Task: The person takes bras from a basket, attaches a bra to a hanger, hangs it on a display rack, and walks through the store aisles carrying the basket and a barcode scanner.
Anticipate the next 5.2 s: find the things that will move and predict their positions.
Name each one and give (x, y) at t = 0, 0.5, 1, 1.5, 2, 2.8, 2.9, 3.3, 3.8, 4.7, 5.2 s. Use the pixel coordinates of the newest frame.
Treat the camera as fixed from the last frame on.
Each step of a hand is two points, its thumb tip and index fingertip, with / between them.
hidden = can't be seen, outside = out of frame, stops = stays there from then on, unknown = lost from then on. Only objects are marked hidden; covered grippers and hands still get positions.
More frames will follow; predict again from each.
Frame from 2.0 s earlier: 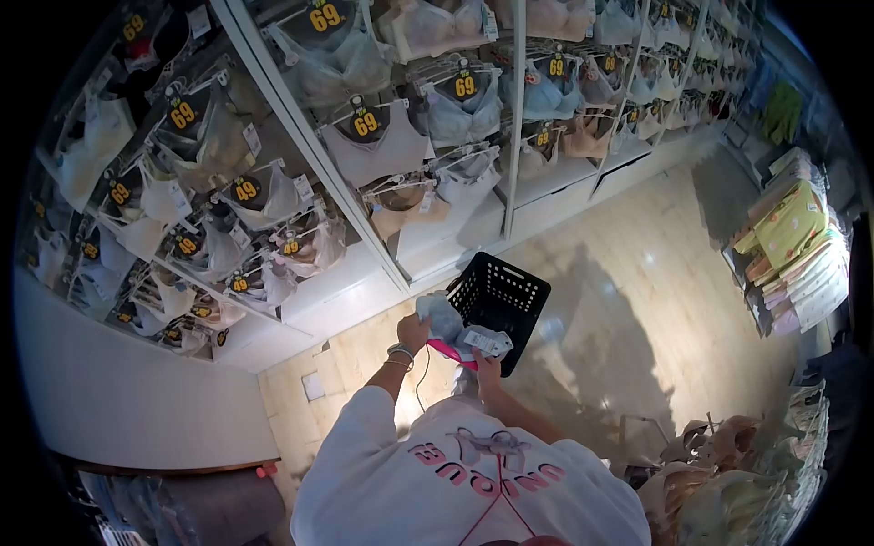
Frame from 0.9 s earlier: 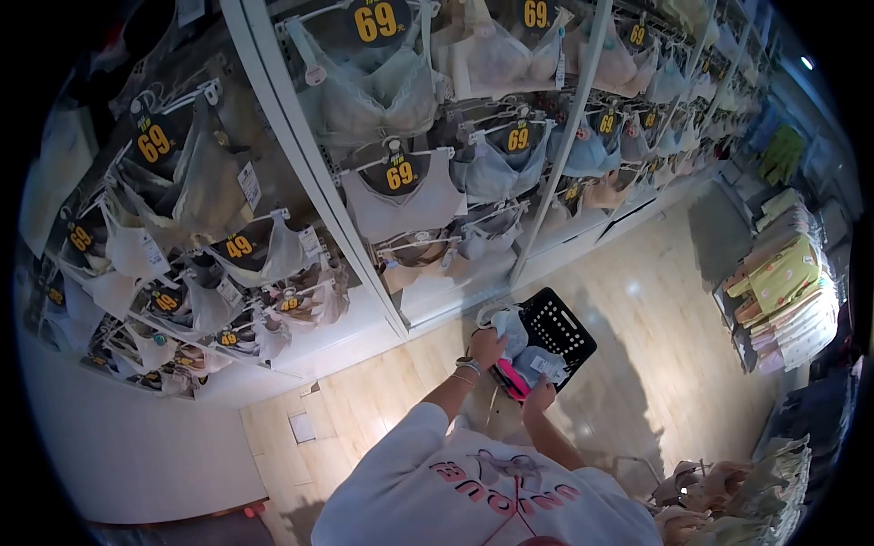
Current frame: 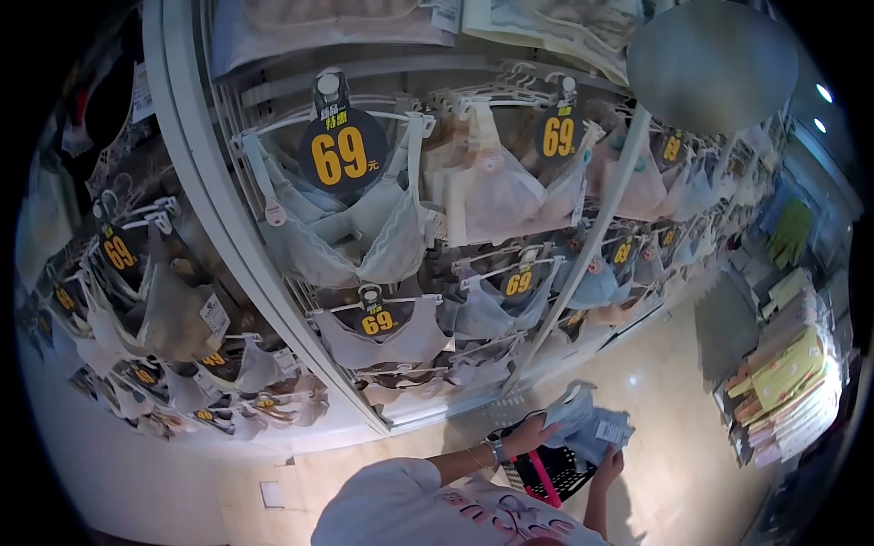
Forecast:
light blue bra: (584, 425) (500, 393) (434, 373) (438, 369) (440, 372) (435, 371) (436, 372) (434, 372) (445, 373) (570, 432) (603, 444)
pale pink bra on white hanger: (508, 188) (508, 188) (511, 200) (538, 214) (506, 202) (510, 203) (512, 202) (518, 202) (495, 205) (516, 186) (516, 186)
left hand: (558, 426)/(555, 417) (523, 396)/(531, 394) (432, 378)/(444, 377) (446, 380)/(456, 374) (437, 373)/(445, 373) (433, 375)/(440, 376) (434, 376)/(440, 378) (433, 378)/(441, 376) (442, 383)/(445, 387) (550, 393)/(557, 394) (578, 409)/(577, 409)
right hand: (612, 445)/(608, 442) (528, 216)/(530, 184) (482, 135)/(490, 135) (521, 141)/(524, 141) (475, 139)/(485, 136) (475, 143)/(478, 131) (475, 143)/(477, 129) (482, 145)/(476, 134) (477, 167)/(509, 131) (596, 480)/(588, 467) (627, 479)/(626, 475)

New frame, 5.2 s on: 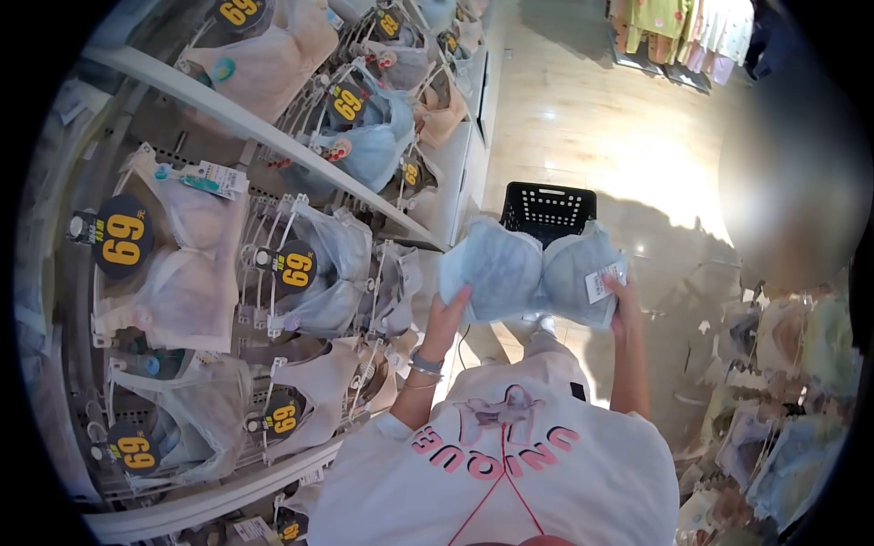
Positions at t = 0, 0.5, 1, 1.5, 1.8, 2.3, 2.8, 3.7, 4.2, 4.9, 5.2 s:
light blue bra: (537, 277) (540, 262) (538, 270) (532, 290) (521, 299) (508, 339) (516, 382) (528, 392) (488, 374) (464, 405) (457, 460)
black shopping basket with pink handle: (549, 218) (549, 218) (544, 232) (543, 243) (541, 251) (533, 273) (527, 302) (528, 317) (543, 321) stops
left hand: (467, 287)/(472, 281) (505, 266)/(508, 264) (522, 274)/(516, 285) (514, 288)/(508, 295) (506, 300)/(502, 308) (494, 341)/(488, 344) (506, 388)/(502, 394) (515, 402)/(505, 399) (428, 406)/(430, 394) (401, 444)/(402, 426) (379, 503)/(375, 483)
right hand: (604, 278)/(603, 264) (576, 283)/(585, 264) (565, 284)/(567, 274) (562, 302)/(559, 292) (550, 315)/(550, 307) (538, 351)/(535, 342) (549, 381)/(546, 374) (564, 383)/(558, 376) (566, 360)/(560, 342) (568, 375)/(568, 352) (589, 419)/(600, 380)

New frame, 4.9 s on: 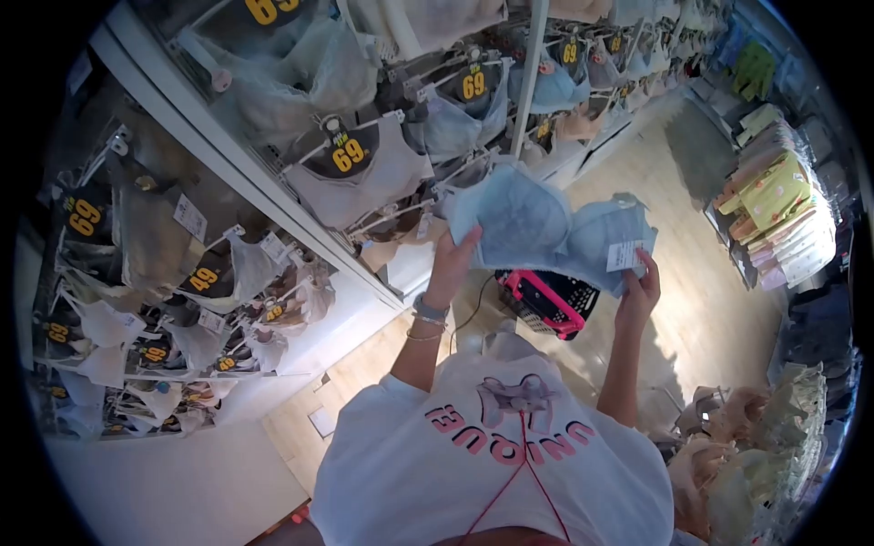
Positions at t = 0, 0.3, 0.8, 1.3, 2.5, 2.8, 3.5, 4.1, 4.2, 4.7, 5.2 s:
light blue bra: (553, 232) (573, 228) (565, 182) (590, 191) (554, 343) (534, 380) (521, 415) (543, 425) (544, 426) (550, 430) (572, 441)
black shopping basket with pink handle: (549, 298) (549, 298) (549, 298) (549, 298) (542, 298) (529, 331) (524, 356) (514, 362) (514, 364) (525, 375) (513, 398)
left hand: (476, 226)/(480, 219) (461, 226)/(470, 210) (476, 196)/(476, 189) (504, 201)/(499, 194) (545, 348)/(533, 345) (534, 389)/(523, 386) (518, 420)/(507, 419) (547, 436)/(531, 433) (548, 437)/(532, 433) (551, 438)/(536, 439) (578, 452)/(566, 451)
right hand: (625, 270)/(637, 251) (656, 274)/(675, 247) (650, 209)/(658, 184) (653, 208)/(667, 178) (579, 351)/(572, 345) (564, 386)/(557, 379) (548, 415)/(540, 409) (575, 419)/(568, 415) (575, 420)/(567, 416) (577, 421)/(568, 418) (595, 421)/(586, 422)

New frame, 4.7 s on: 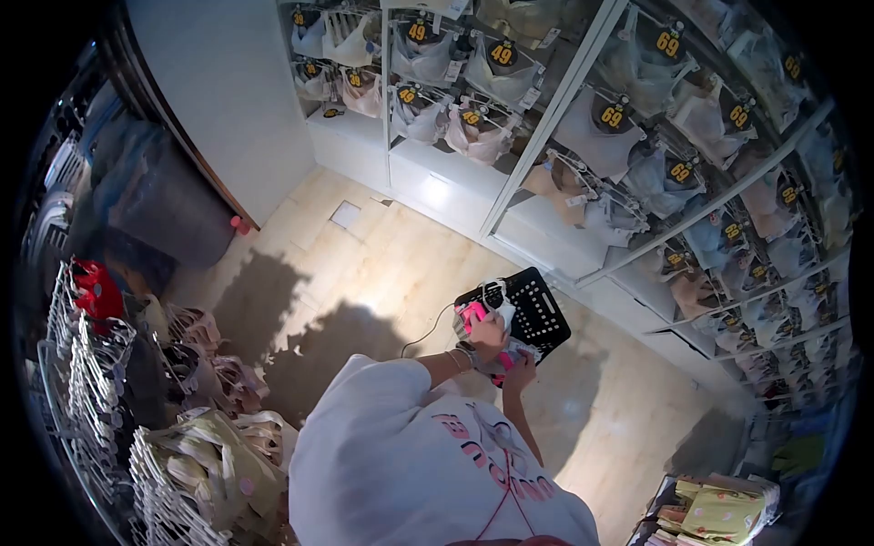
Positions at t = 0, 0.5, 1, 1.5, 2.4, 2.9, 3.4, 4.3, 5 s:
light blue bra: (508, 334) (505, 362) (512, 358) (504, 325) (416, 253) (359, 196) (325, 169) (284, 151) (267, 147)
black shopping basket with pink handle: (519, 317) (495, 320) (479, 311) (450, 285) (362, 245) (317, 196) (299, 166) (270, 141) (294, 127)
left hand: (506, 335)/(499, 323) (501, 371)/(493, 363) (502, 374)/(491, 373) (494, 358)/(492, 356) (416, 268)/(415, 280) (350, 204)/(348, 217) (316, 182)/(315, 193) (270, 154)/(266, 164) (260, 138)/(255, 144)
right hand: (523, 358)/(520, 351) (531, 374)/(525, 368) (546, 363)/(539, 359) (531, 323)/(526, 321) (446, 237)/(440, 235) (385, 183)/(380, 184) (348, 156)/(343, 157) (310, 148)/(306, 150) (276, 159)/(271, 162)

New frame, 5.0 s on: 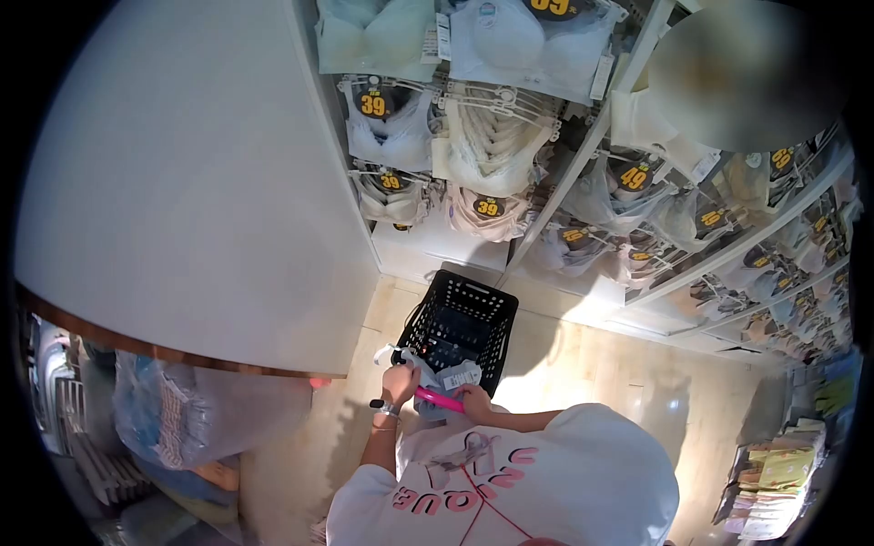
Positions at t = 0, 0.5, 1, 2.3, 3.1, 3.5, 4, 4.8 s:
light blue bra: (437, 378) (432, 364) (438, 374) (524, 344) (612, 349) (634, 346) (649, 350) (671, 368)
black shopping basket with pink handle: (460, 332) (457, 322) (456, 325) (560, 363) (632, 377) (644, 379) (651, 385) (666, 410)
left hand: (419, 369)/(410, 375) (417, 351)/(406, 355) (421, 365)/(411, 367) (520, 317)/(509, 313) (604, 320)/(595, 312) (633, 318)/(626, 314) (658, 325)/(652, 319) (677, 342)/(671, 335)
right hand: (466, 395)/(455, 397) (452, 391)/(443, 390) (457, 405)/(450, 401) (515, 366)/(511, 362) (605, 362)/(606, 361) (630, 357)/(630, 355) (647, 355)/(646, 355) (670, 374)/(669, 373)

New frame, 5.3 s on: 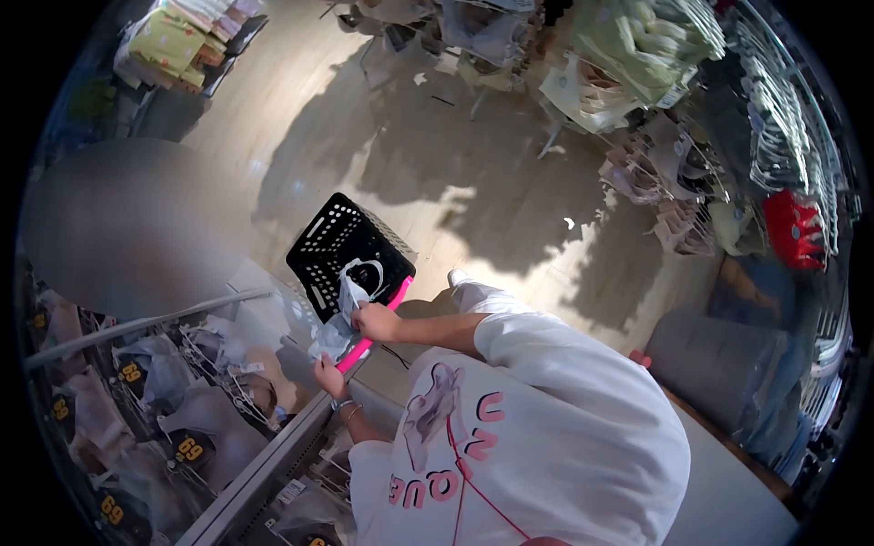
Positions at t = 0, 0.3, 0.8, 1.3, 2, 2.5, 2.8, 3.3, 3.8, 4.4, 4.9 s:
light blue bra: (343, 321) (333, 310) (298, 280) (271, 265) (259, 253) (239, 234) (236, 232) (350, 313) (352, 296) (340, 300) (292, 296)
black shopping basket with pink handle: (348, 262) (321, 259) (265, 258) (240, 252) (234, 239) (251, 247) stops
left hand: (323, 352)/(328, 358) (318, 342)/(324, 347) (292, 310)/(302, 322) (266, 290)/(275, 301) (247, 277)/(256, 290) (223, 284)/(236, 293) (206, 293)/(215, 280) (298, 293)/(322, 289) (273, 294)/(286, 286) (262, 310)/(272, 300) (241, 300)/(243, 289)
right hand: (362, 327)/(359, 326) (352, 306)/(349, 310) (320, 265)/(317, 270) (294, 245)/(291, 249) (284, 237)/(281, 241) (279, 204)/(274, 205) (294, 193)/(292, 166) (403, 291)/(382, 262) (444, 291)/(426, 267) (425, 256)/(411, 270) (378, 266)/(375, 265)

